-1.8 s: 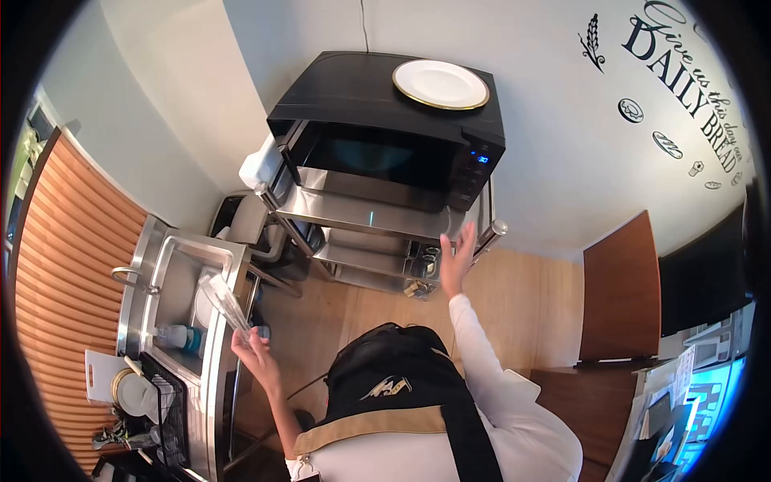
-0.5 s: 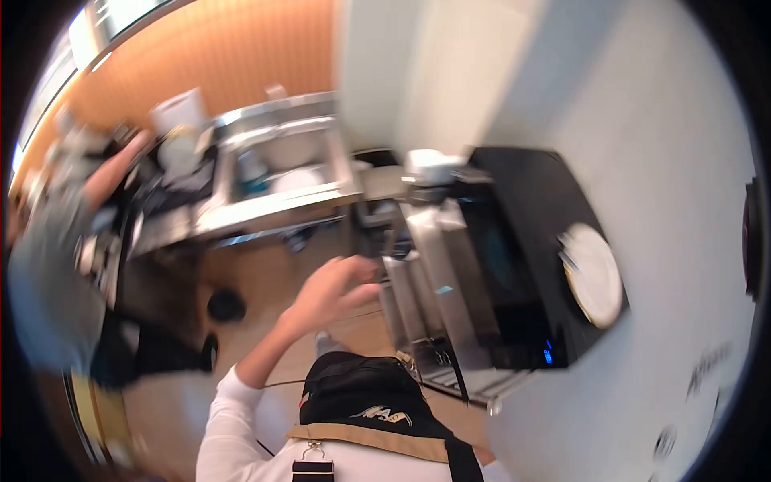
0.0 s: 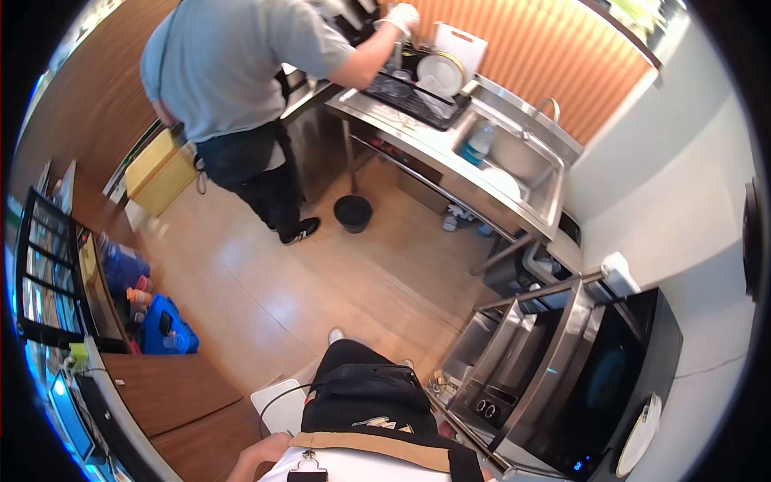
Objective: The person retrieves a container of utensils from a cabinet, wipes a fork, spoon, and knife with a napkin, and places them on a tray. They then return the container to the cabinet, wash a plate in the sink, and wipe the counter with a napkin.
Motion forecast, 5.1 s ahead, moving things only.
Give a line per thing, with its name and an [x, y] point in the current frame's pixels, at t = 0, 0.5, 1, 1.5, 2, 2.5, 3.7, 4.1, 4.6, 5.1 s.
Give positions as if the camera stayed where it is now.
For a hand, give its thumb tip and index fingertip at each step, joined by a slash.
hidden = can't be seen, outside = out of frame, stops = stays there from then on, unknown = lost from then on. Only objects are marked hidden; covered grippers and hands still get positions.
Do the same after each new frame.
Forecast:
stainless steel cabinet door: hidden hidden [238, 144] [238, 144] [238, 144] [241, 146] [229, 181] [239, 187] [239, 189] [234, 187]
clear plastic utensil container: hidden hidden hidden hidden hidden hidden [253, 141] [279, 152] [278, 155] [259, 158]
clear rectangular container lid: hidden hidden hidden hidden hidden hidden [255, 140] [280, 151] [279, 154] [260, 157]
left hand: [301, 456]/[301, 451] [249, 424]/[250, 422] [168, 354]/[169, 360] [89, 196]/[93, 206] [105, 145]/[107, 153] [142, 120]/[140, 127] [244, 149]/[249, 151] [290, 143]/[293, 145] [283, 147]/[287, 152] [255, 157]/[264, 161]
right hand: [444, 439]/[444, 439] [372, 336]/[379, 342] [127, 239]/[127, 243] [126, 170]/[129, 178] [217, 123]/[222, 127] [229, 121]/[233, 123] [191, 166]/[200, 169] stops

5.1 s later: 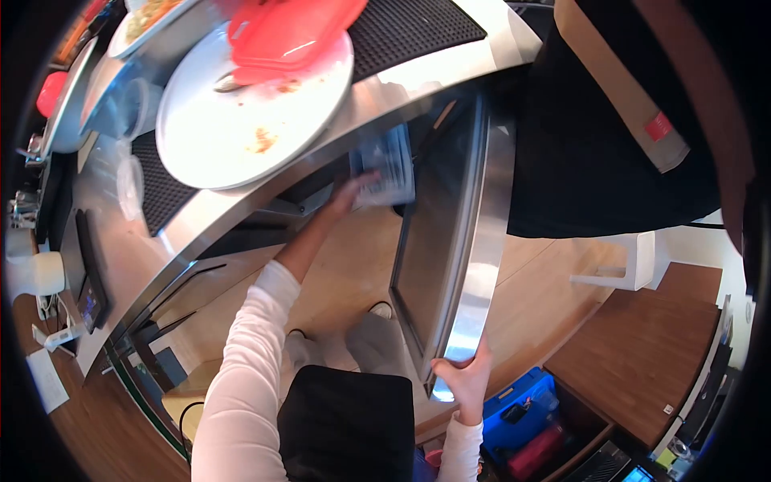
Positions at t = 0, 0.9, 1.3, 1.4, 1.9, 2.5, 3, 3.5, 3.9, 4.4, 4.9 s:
stainless steel cabinet door: [455, 241] [334, 203] hidden hidden hidden hidden hidden hidden hidden hidden hidden
clear plastic utensil container: [382, 169] [75, 395] [73, 353] [73, 346] [71, 321] [65, 285] stops
clear rectangular container lid: [381, 165] [73, 392] [72, 351] [72, 344] [70, 318] [65, 282] [72, 281] [69, 282] stops
black digital scale: [84, 270] [84, 270] [84, 270] [84, 270] [82, 263] [103, 177] stops
small clear plastic cup: [128, 115] [128, 115] [128, 115] [128, 115] [128, 115] [128, 115] [109, 145] [135, 127] [126, 145] stops
left hand: [377, 176]/[377, 167] [103, 440]/[100, 415] [90, 392]/[93, 375] [88, 383]/[92, 367] [78, 355]/[87, 342] [65, 320]/[76, 311] [71, 317]/[82, 313] [68, 325]/[70, 308] [65, 330]/[66, 315] [73, 319]/[76, 315] [66, 313]/[69, 308]
right hand: [437, 358]/[458, 326] [260, 214]/[284, 188] [55, 322]/[35, 267] [58, 300]/[42, 243] [66, 299]/[43, 229] [77, 227]/[66, 148] [101, 169]/[101, 117] [135, 108]/[170, 97] [61, 191]/[106, 137] [65, 286]/[50, 250] [63, 324]/[65, 289]

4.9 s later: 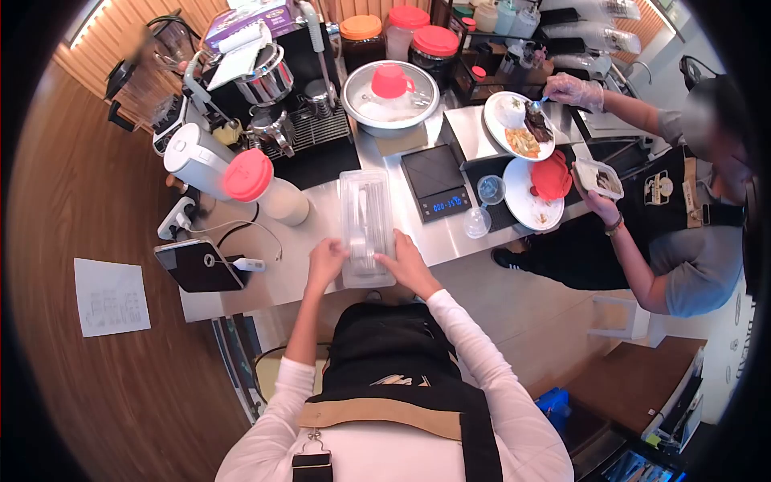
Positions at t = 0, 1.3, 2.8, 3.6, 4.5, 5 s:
clear plastic utensil container: [366, 230] [365, 230] [365, 230] [365, 230] [350, 224] [350, 227]
clear rectangular container lid: [366, 228] [365, 227] [365, 227] [365, 227] [350, 221] [349, 224]
milk bottle with red lid: [266, 188] [266, 188] [399, 264] hidden hidden hidden
stainless steel cabinet door: hidden hidden [405, 330] [410, 307] hidden hidden
left hand: [346, 247]/[339, 244] [324, 190]/[307, 157] [417, 268]/[395, 259] [472, 307]/[464, 307] [326, 260]/[314, 255] [319, 253]/[308, 257]
right hand: [379, 254]/[396, 231] [394, 189]/[406, 172] [453, 366]/[434, 358] [469, 325]/[456, 318] [353, 194]/[358, 165] [343, 177]/[347, 163]

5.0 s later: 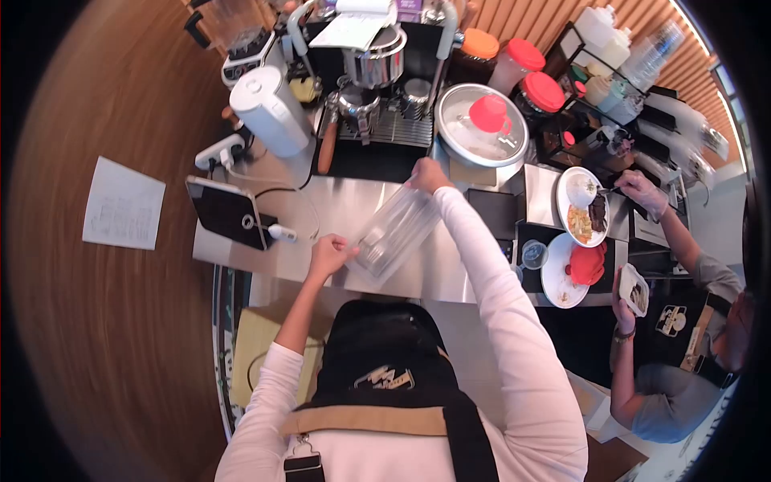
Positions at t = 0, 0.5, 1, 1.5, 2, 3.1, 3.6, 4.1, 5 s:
clear plastic utensil container: [394, 235] [398, 235] [395, 236] [398, 235] [402, 234] [398, 263] [397, 264] [395, 265] [400, 270]
clear rectangular container lid: [394, 231] [398, 232] [394, 233] [398, 231] [401, 231] [398, 260] [397, 261] [394, 261] [400, 266]
left hand: [358, 252]/[344, 250] [351, 249]/[339, 255] [350, 255]/[338, 261] [377, 281]/[375, 283] [385, 281]/[373, 292] [355, 235]/[346, 236] [355, 236]/[340, 234] [355, 240]/[340, 236] [430, 247]/[429, 236]
right hand: [407, 185]/[415, 173] [412, 188]/[420, 174] [406, 190]/[413, 178] [431, 207]/[444, 207] [433, 207]/[449, 207] [440, 239]/[449, 237] [440, 240]/[450, 234] [364, 229]/[381, 234] [447, 285]/[464, 243]

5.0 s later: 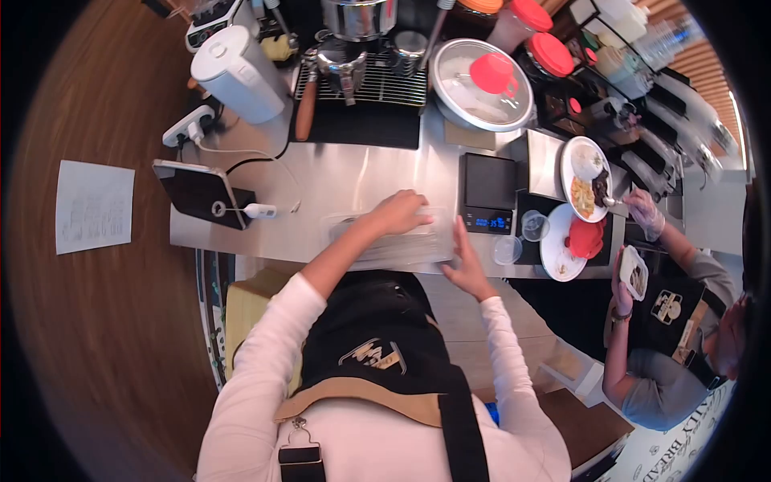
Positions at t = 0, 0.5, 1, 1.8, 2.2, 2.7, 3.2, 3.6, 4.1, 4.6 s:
clear rectangular container lid: [392, 239] [392, 246] [392, 244] [387, 246] [380, 245] [376, 294] [399, 183] hidden hidden hidden
left hand: [425, 220]/[424, 207] [452, 227]/[457, 224] [449, 236]/[449, 224] [441, 241]/[435, 228] [340, 227]/[329, 213] [320, 307]/[317, 303] [360, 191]/[357, 187] [457, 226]/[454, 217] [529, 373]/[524, 364] [616, 410]/[615, 407]
right hand: [443, 261]/[463, 216] [431, 270]/[459, 219] [421, 276]/[444, 219] [420, 264]/[433, 230] [417, 266]/[429, 232] [418, 258]/[443, 220] [479, 343]/[506, 337] [384, 429]/[386, 431] [525, 476]/[523, 470] outside

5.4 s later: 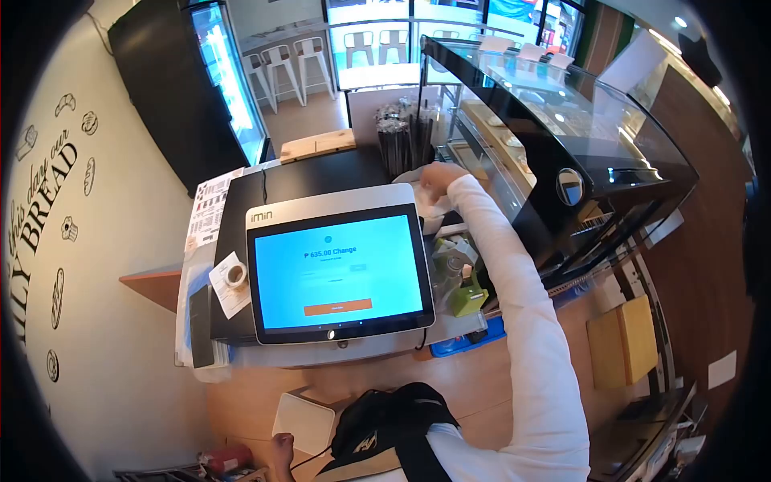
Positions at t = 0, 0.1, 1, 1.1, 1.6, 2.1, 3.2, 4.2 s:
white paper napkin: [429, 205] [430, 206] [591, 307] [616, 337] [681, 404] hidden outside hidden
white paper napkin: hidden hidden [554, 355] [573, 379] [652, 427] [686, 420] [692, 433] [687, 427]
left hand: [289, 437]/[289, 437] [288, 434]/[288, 433] [377, 424]/[370, 422] [500, 417]/[499, 412] [661, 410]/[664, 408] [689, 420]/[691, 421] [697, 425]/[697, 425] [689, 424]/[688, 424]
right hand: [434, 197]/[428, 188] [434, 204]/[427, 190] [574, 324]/[571, 315] [591, 358]/[588, 351] [664, 417]/[661, 413] [686, 432]/[685, 427] unknown

